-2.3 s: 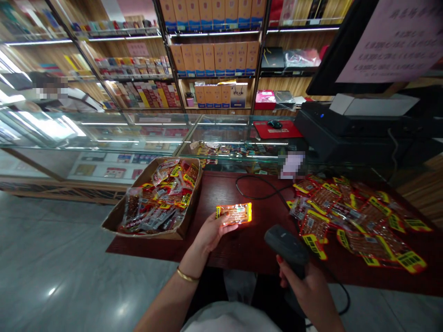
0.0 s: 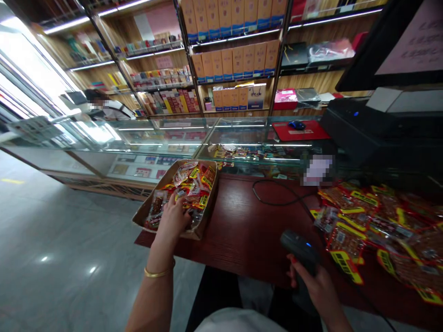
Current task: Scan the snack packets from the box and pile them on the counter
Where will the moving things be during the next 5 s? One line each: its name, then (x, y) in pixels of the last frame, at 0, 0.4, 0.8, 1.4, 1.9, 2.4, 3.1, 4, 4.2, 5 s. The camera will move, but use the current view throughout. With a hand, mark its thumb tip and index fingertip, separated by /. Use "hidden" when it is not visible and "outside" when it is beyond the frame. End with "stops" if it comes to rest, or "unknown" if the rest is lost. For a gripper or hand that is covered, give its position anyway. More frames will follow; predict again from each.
black barcode scanner: (300, 252) (301, 252) (301, 258) (301, 265) (299, 270) (304, 262) (314, 265) (308, 260) stops
small clear dark snack packet: (179, 197) (189, 204) (251, 220) (257, 224) (257, 224) (270, 222) (364, 207) hidden hidden hidden
small clear dark snack packet: hidden hidden hidden hidden hidden hidden hidden (178, 208) (173, 197) (248, 216)
left hand: (185, 212)/(185, 200) (181, 205)/(183, 205) (244, 216)/(245, 213) (251, 236)/(251, 214) (247, 235)/(251, 213) (261, 225)/(265, 220) (365, 220)/(384, 215) (181, 213)/(185, 211) (173, 200)/(174, 200) (255, 227)/(245, 210)
right hand: (292, 259)/(288, 261) (293, 259)/(288, 261) (292, 264)/(287, 266) (292, 275)/(295, 286) (292, 282)/(295, 296) (297, 269)/(298, 282) (307, 270)/(304, 279) (299, 266)/(300, 280) (299, 266)/(300, 281) (298, 269)/(299, 287)

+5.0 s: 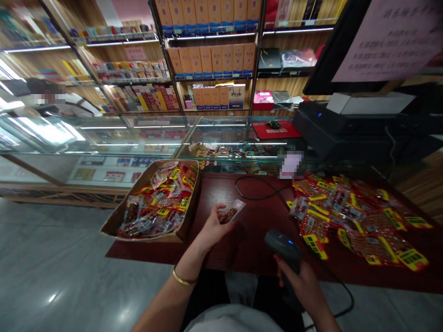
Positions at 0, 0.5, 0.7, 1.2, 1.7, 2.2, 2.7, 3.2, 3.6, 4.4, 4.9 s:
black barcode scanner: (284, 249) (275, 256) (274, 257) (267, 263) (278, 246) (295, 251) (288, 253) (286, 252) (286, 254) (286, 253) (278, 261)
small clear dark snack packet: (231, 213) (229, 218) (232, 218) (234, 221) (242, 213) (332, 193) (340, 196) stops
yellow-edged red snack packet: hidden hidden hidden hidden hidden hidden hidden hidden (161, 199) (172, 201) (230, 214)
left hand: (237, 223)/(227, 207) (232, 214)/(233, 212) (231, 211)/(235, 213) (233, 214)/(236, 222) (246, 220)/(244, 210) (329, 197)/(343, 193) (241, 186)/(243, 177) (172, 212)/(167, 198) (168, 201)/(171, 202) (164, 210)/(166, 204) (229, 216)/(231, 212)
right hand: (276, 256)/(279, 272) (271, 269)/(271, 274) (269, 271)/(269, 275) (265, 277)/(263, 280) (273, 254)/(272, 263) (288, 259)/(279, 259) (281, 262)/(276, 263) (279, 263)/(275, 268) (278, 263)/(274, 266) (278, 264)/(277, 271) (271, 273)/(272, 284)

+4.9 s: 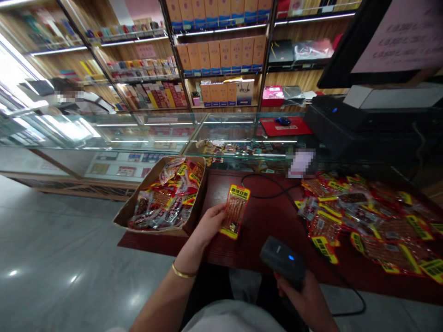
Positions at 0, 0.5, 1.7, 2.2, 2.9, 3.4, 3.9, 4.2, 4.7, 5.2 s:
black barcode scanner: (284, 261) (284, 263) (287, 263) (320, 302) (333, 300) (279, 245) (282, 244) (284, 246) (282, 245) (280, 240)
yellow-edged red snack packet: (235, 211) (241, 212) (245, 221) (360, 267) (360, 248) (353, 248) stops
small clear dark snack packet: hidden hidden hidden hidden hidden (173, 201) (180, 189) (242, 193) (251, 196) (252, 199)
left hand: (234, 213)/(236, 209) (242, 214)/(245, 210) (245, 215)/(250, 215) (346, 259)/(372, 275) (343, 247)/(352, 245) (178, 205)/(172, 200) (186, 197)/(187, 187) (247, 202)/(246, 190) (248, 200)/(250, 194) (249, 201)/(252, 195)
right hand: (275, 273)/(277, 284) (279, 276)/(277, 282) (283, 274)/(277, 267) (312, 315)/(317, 297) (321, 309)/(321, 314) (273, 255)/(270, 258) (275, 252)/(271, 255) (275, 254)/(271, 258) (274, 251)/(273, 262) (272, 248)/(269, 254)

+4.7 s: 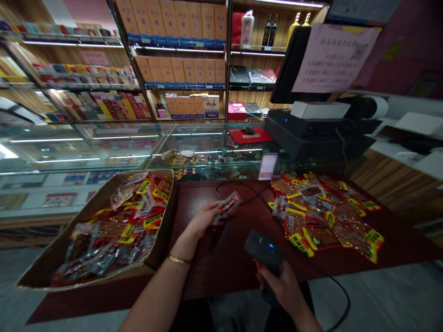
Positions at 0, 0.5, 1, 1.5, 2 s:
black barcode scanner: (264, 253) (262, 247) (265, 265) (253, 253) (269, 248)
right hand: (258, 263)/(258, 276) (256, 259)/(254, 267) (258, 280)/(261, 289) (246, 265)/(249, 273) (267, 260)/(258, 257)

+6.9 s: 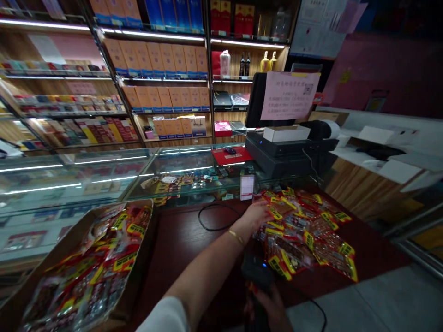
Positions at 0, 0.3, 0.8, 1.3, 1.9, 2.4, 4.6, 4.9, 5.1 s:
black barcode scanner: (258, 272) (254, 277) (246, 277) (250, 280) (247, 279) (233, 293) hidden (250, 287) (246, 287)
yellow-edged red snack packet: hidden hidden (104, 269) (94, 253) (196, 257) (200, 267) hidden hidden hidden
small clear dark snack packet: hidden hidden hidden hidden hidden hidden (91, 288) (122, 248) (184, 257)
left hand: (275, 204)/(271, 203) (213, 223)/(215, 215) (111, 273)/(115, 268) (89, 265)/(93, 263) (188, 274)/(199, 263) (185, 272)/(190, 260) (83, 307)/(89, 293) (110, 263)/(120, 254) (178, 255)/(184, 250)
right hand: (253, 286)/(247, 287) (249, 288)/(243, 289) (242, 293)/(239, 297) (243, 296)/(240, 299) (240, 295)/(238, 297) (227, 311)/(234, 328) unknown

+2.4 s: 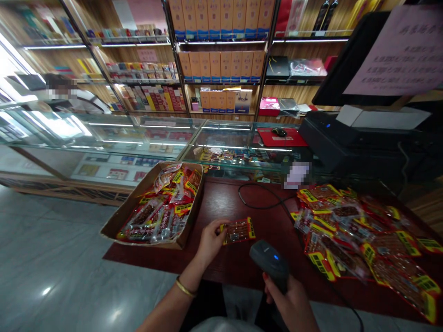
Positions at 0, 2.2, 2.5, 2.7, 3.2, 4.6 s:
black barcode scanner: (270, 263) hidden (288, 266) (284, 264) (284, 270) (285, 282)
small clear dark snack packet: hidden (161, 216) (186, 196) (231, 219) (242, 232) (239, 223)
left hand: (225, 230)/(230, 223) (158, 226)/(160, 219) (180, 204)/(183, 199) (227, 215)/(229, 213) (234, 238)/(235, 223) (234, 226)/(236, 219)

